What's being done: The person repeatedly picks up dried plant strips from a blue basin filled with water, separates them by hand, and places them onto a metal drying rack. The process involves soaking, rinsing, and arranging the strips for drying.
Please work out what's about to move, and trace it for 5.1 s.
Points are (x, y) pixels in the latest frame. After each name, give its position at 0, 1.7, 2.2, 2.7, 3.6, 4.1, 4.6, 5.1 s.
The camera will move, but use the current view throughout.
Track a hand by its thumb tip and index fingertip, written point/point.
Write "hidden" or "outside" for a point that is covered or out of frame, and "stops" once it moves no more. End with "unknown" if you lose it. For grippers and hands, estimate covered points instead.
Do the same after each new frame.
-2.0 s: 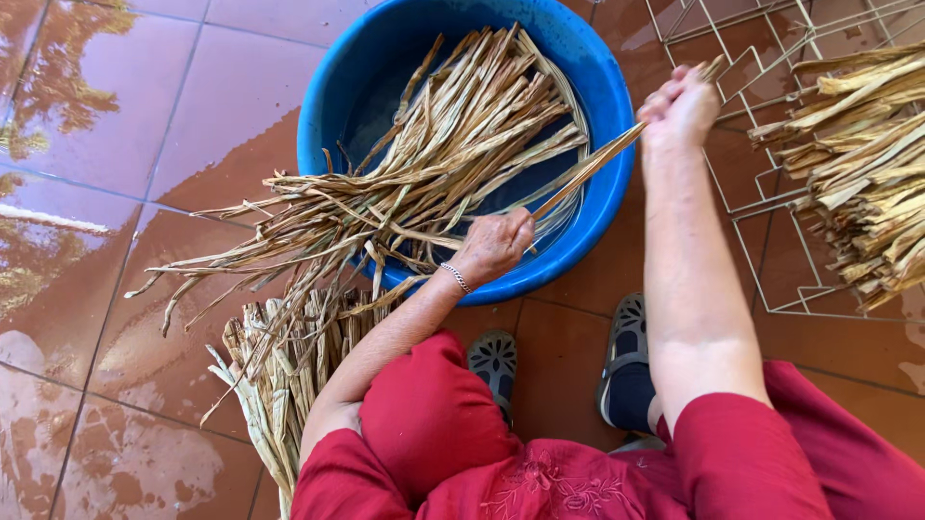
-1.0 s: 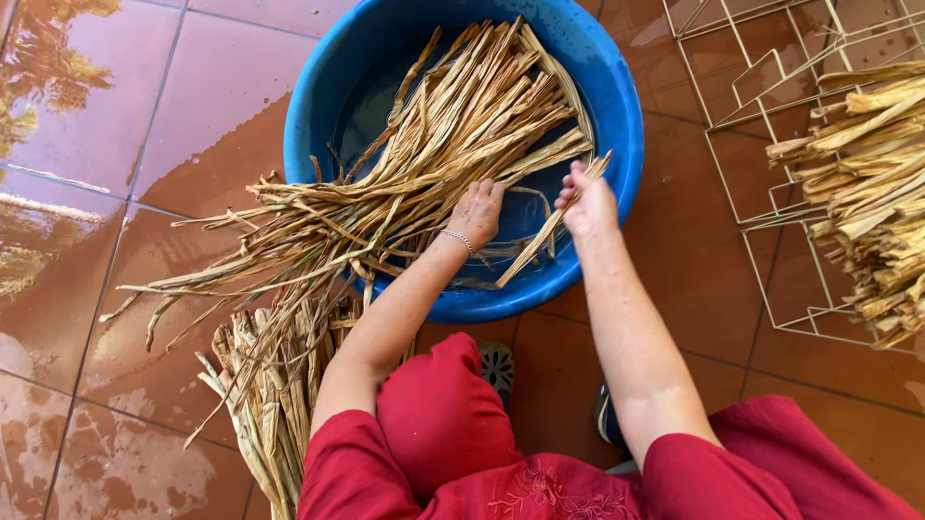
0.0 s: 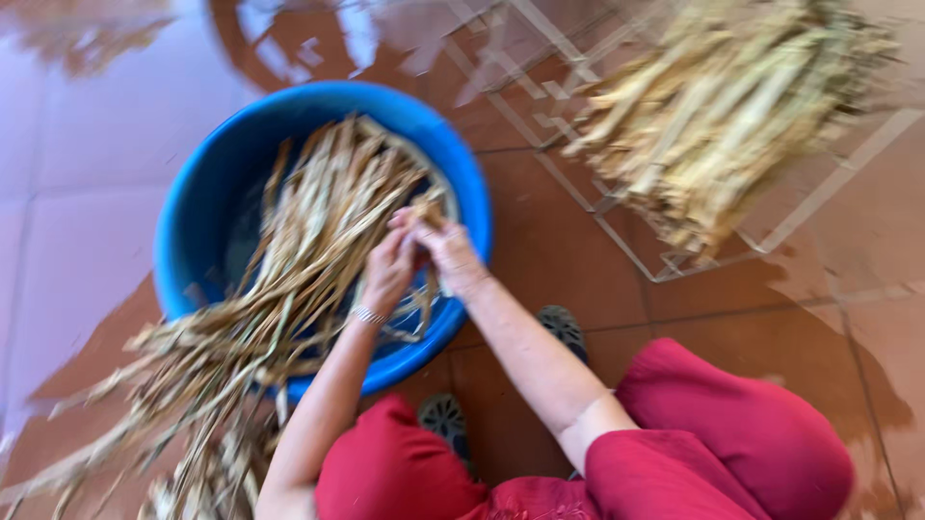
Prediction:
thick bundle of dried plant strips: (431, 260) (462, 186) (473, 178) (480, 179) (422, 261) (430, 270) (431, 202) (480, 157)
left hand: (414, 234)/(419, 229) (413, 275)/(415, 280) (378, 292)/(377, 298) (369, 306)/(375, 297) (398, 266)/(399, 268) (410, 223)/(410, 217) (413, 240)/(410, 245) (403, 274)/(401, 277)
right hand: (417, 219)/(403, 214) (526, 33)/(499, 52) unknown

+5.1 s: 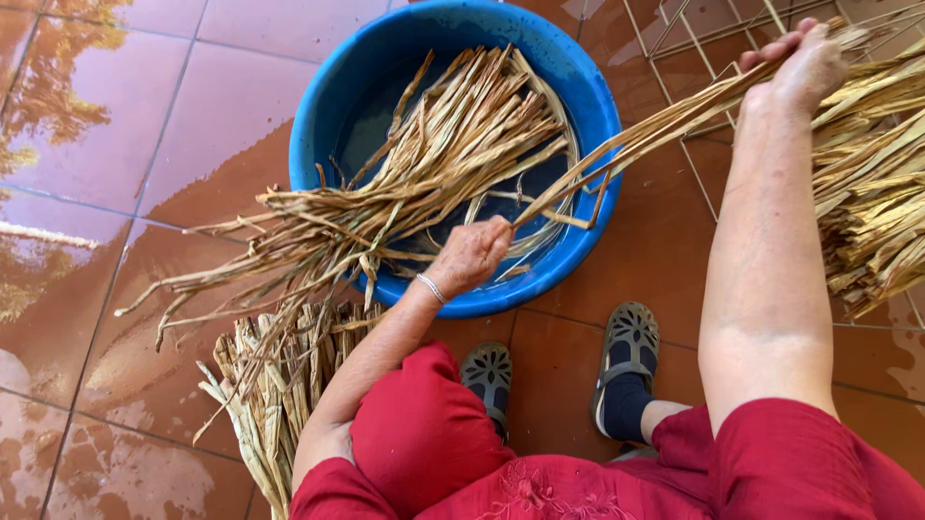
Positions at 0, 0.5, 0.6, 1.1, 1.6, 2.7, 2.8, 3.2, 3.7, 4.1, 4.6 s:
thick bundle of dried plant strips: (636, 140) (570, 218) (568, 224) (627, 212) (552, 239) (600, 169) (601, 163) (615, 188) (609, 216) (564, 225) (551, 224)
left hand: (507, 236)/(503, 238) (455, 231)/(466, 225) (455, 214)/(463, 209) (476, 248)/(479, 246) (491, 188)/(491, 187) (528, 224)/(525, 232) (520, 225)/(514, 231) (456, 251)/(460, 246) (476, 171)/(476, 166) (512, 217)/(503, 205) (546, 176)/(547, 185)
right hand: (825, 25)/(812, 18) (640, 120)/(627, 127) (632, 131)/(620, 139) (727, 100)/(711, 110) (559, 160)/(560, 156) (723, 58)/(705, 63) (739, 62)/(735, 59) (723, 81)/(703, 89) (642, 122)/(654, 127) (605, 143)/(599, 145) (559, 165)/(548, 164)

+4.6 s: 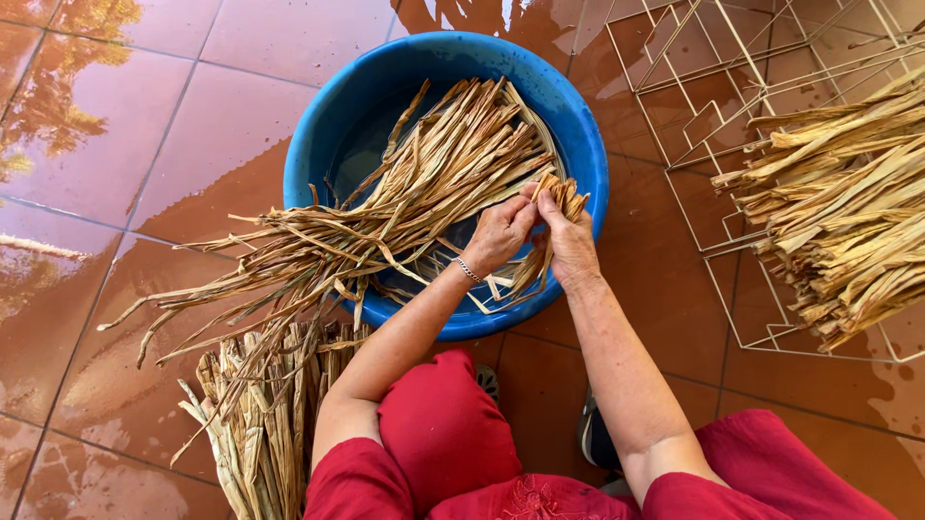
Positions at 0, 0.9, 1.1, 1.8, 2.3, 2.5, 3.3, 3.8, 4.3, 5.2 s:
thick bundle of dried plant strips: (538, 253) (597, 191) (622, 183) (600, 231) (530, 267) (527, 267) (519, 271) (603, 205) (604, 203) (509, 256)
left hand: (534, 206)/(535, 214) (521, 248)/(515, 252) (508, 257)/(502, 262) (431, 252)/(442, 244) (460, 219)/(456, 213) (477, 238)/(470, 233) (527, 224)/(522, 233) (509, 256)/(503, 260) (448, 260)/(446, 260) (478, 274)/(477, 256)
right hand: (546, 196)/(535, 195) (699, 106)/(682, 114) (771, 93)/(767, 96) (664, 96)/(652, 119) (545, 189)/(550, 187) (553, 179)/(554, 182) (561, 180)/(550, 187) (722, 113)/(719, 125) (740, 102)/(720, 110) (521, 202)/(531, 201)

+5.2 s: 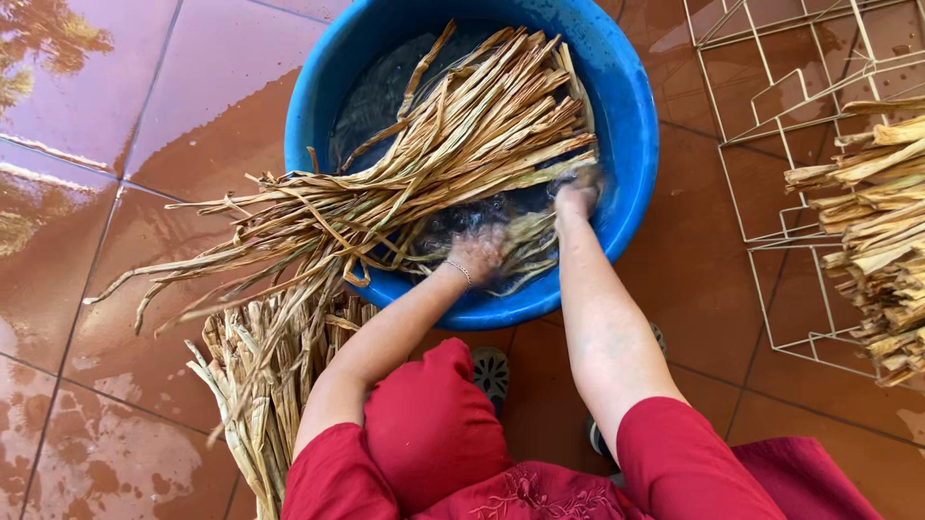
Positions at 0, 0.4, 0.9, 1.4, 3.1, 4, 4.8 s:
thick bundle of dried plant strips: (532, 231) (525, 217) (593, 125) (604, 85) (687, 136) outside outside
left hand: (496, 248)/(497, 227) (485, 252)/(481, 226) (577, 179)/(580, 164) (486, 181)/(463, 164) (465, 238)/(458, 238) (894, 126)/outside (526, 169)/(530, 165)
right hand: (551, 173)/(562, 171) (570, 155)/(572, 151) outside/(698, 22) unknown

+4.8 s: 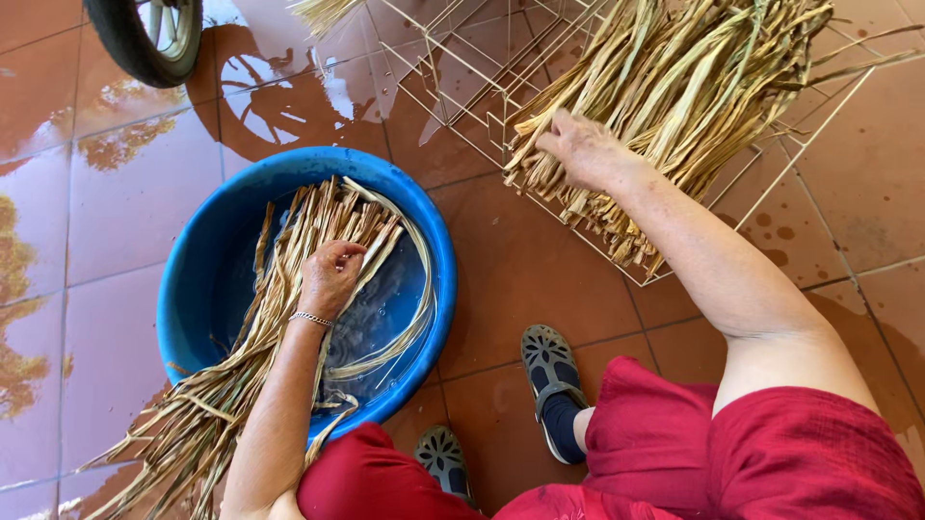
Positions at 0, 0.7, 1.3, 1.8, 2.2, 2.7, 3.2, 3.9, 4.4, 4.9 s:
thin bundle of dried plant strips: hidden hidden (396, 275) (375, 251) (364, 237) (387, 215) (417, 222) (443, 223) (460, 206) hidden
left hand: (358, 256)/(361, 252) (363, 293)/(363, 285) (393, 301)/(387, 292) (382, 257)/(387, 254) (373, 240)/(377, 240) (386, 240)/(388, 249) (386, 289)/(393, 296) (383, 314)/(386, 322) (364, 331)/(363, 338) (298, 361)/(284, 345)
right hand: (584, 154)/(552, 152) (467, 213)/(463, 211) (396, 246)/(395, 257) (375, 237)/(376, 236) (362, 214)/(352, 229) (396, 127)/(387, 142) (467, 68)/(449, 83) (539, 46)/(523, 49) unknown

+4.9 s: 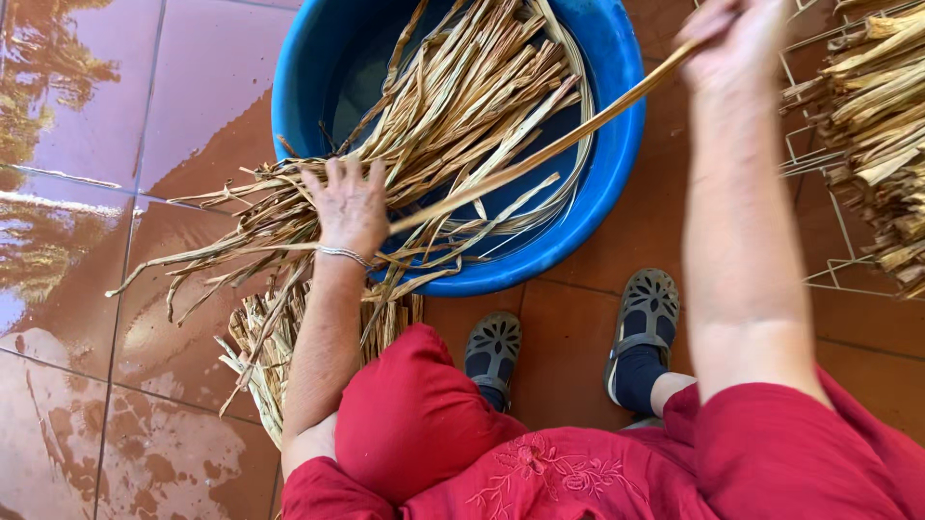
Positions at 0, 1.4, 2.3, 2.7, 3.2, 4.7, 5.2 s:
thin bundle of dried plant strips: hidden (538, 192) (595, 125) (536, 199) (526, 198) (612, 114) (585, 168)
left hand: (393, 201)/(385, 178) (522, 161)/(520, 174) (432, 199)/(444, 172) (505, 231)/(502, 206) (502, 202)/(497, 193) (514, 198)/(508, 203) (460, 215)/(463, 202)

